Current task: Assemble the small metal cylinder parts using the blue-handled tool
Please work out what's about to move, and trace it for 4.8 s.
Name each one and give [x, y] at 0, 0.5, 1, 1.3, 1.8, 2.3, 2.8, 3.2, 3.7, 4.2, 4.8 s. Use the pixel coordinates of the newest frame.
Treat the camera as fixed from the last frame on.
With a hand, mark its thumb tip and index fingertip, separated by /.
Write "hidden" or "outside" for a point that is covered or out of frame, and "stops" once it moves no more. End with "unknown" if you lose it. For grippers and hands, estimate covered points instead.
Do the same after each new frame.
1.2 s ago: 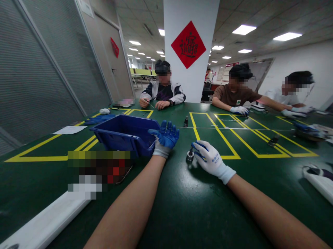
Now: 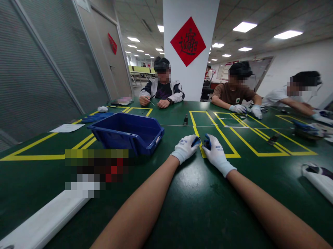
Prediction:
left hand: [200, 144]/[198, 138] [198, 150]/[202, 146] [197, 150]/[202, 135] [200, 151]/[202, 131] [199, 150]/[201, 141] [195, 142]/[197, 137] [200, 146]/[200, 141] [198, 147]/[199, 145] [198, 138]/[198, 133] [212, 159]/[208, 133] [205, 157]/[200, 137]
right hand: [204, 146]/[206, 135] [203, 147]/[204, 136] [200, 149]/[202, 136] [201, 148]/[208, 133] [202, 146]/[208, 135] [201, 149]/[204, 135] [202, 148]/[208, 131] [204, 147]/[204, 139] [197, 155]/[198, 146] [203, 156]/[200, 149] [202, 148]/[201, 142]

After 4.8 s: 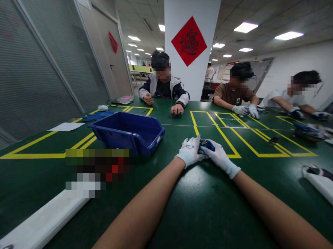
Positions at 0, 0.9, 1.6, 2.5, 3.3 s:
small black and silver cylinder part: hidden [189, 125] [189, 120] [194, 113] [187, 120]
left hand: [206, 157]/[201, 137] [191, 133]/[184, 128] [188, 126]/[183, 120] [186, 115]/[185, 109] [181, 115]/[179, 117]
right hand: [203, 148]/[202, 142] [188, 128]/[190, 127] [185, 120]/[187, 121] [191, 114]/[193, 110] [184, 123]/[186, 121]

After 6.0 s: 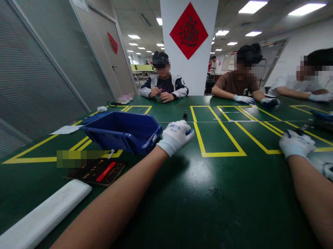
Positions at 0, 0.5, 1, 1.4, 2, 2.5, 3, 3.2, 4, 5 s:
small black and silver cylinder part: [250, 130] [219, 129] [182, 148] [184, 145] [181, 153] stops
left hand: [193, 132]/[186, 136] [185, 137]/[183, 139] [182, 138]/[179, 139] [185, 140]/[182, 140] [181, 139]/[179, 131] [182, 140]/[181, 132] [183, 140]/[182, 136] stops

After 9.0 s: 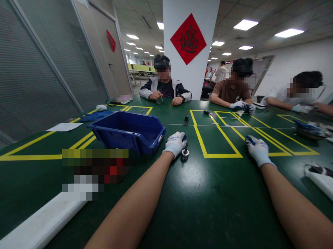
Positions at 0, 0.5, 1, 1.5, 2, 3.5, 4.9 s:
left hand: [187, 141]/[185, 138] [187, 141]/[185, 138] [187, 141]/[185, 138] [187, 141]/[185, 138] [182, 126]/[184, 126] [188, 143]/[192, 141] [190, 141]/[192, 140]
right hand: [248, 141]/[249, 137] [248, 139]/[250, 137] [250, 141]/[255, 140] [230, 138]/[238, 128] [196, 146]/[196, 137] [198, 144]/[198, 136] [195, 147]/[194, 138]

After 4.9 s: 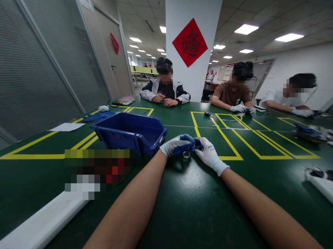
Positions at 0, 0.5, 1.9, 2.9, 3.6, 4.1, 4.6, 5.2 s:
small black and silver cylinder part: [186, 155] [187, 155] [187, 155] [187, 156] [185, 155] [188, 155] [201, 140] [196, 142]
left hand: [190, 143]/[193, 142] [191, 144]/[193, 142] [193, 147]/[194, 144] [194, 148]/[196, 146] [192, 149]/[195, 148] [194, 151]/[195, 150] [203, 145]/[198, 145] [198, 150]/[196, 141]
right hand: [196, 149]/[194, 140] [195, 149]/[194, 140] [195, 149]/[193, 140] [197, 147]/[197, 138] [197, 147]/[197, 139] [198, 147]/[198, 138] [204, 143]/[203, 135] [201, 142]/[197, 135]

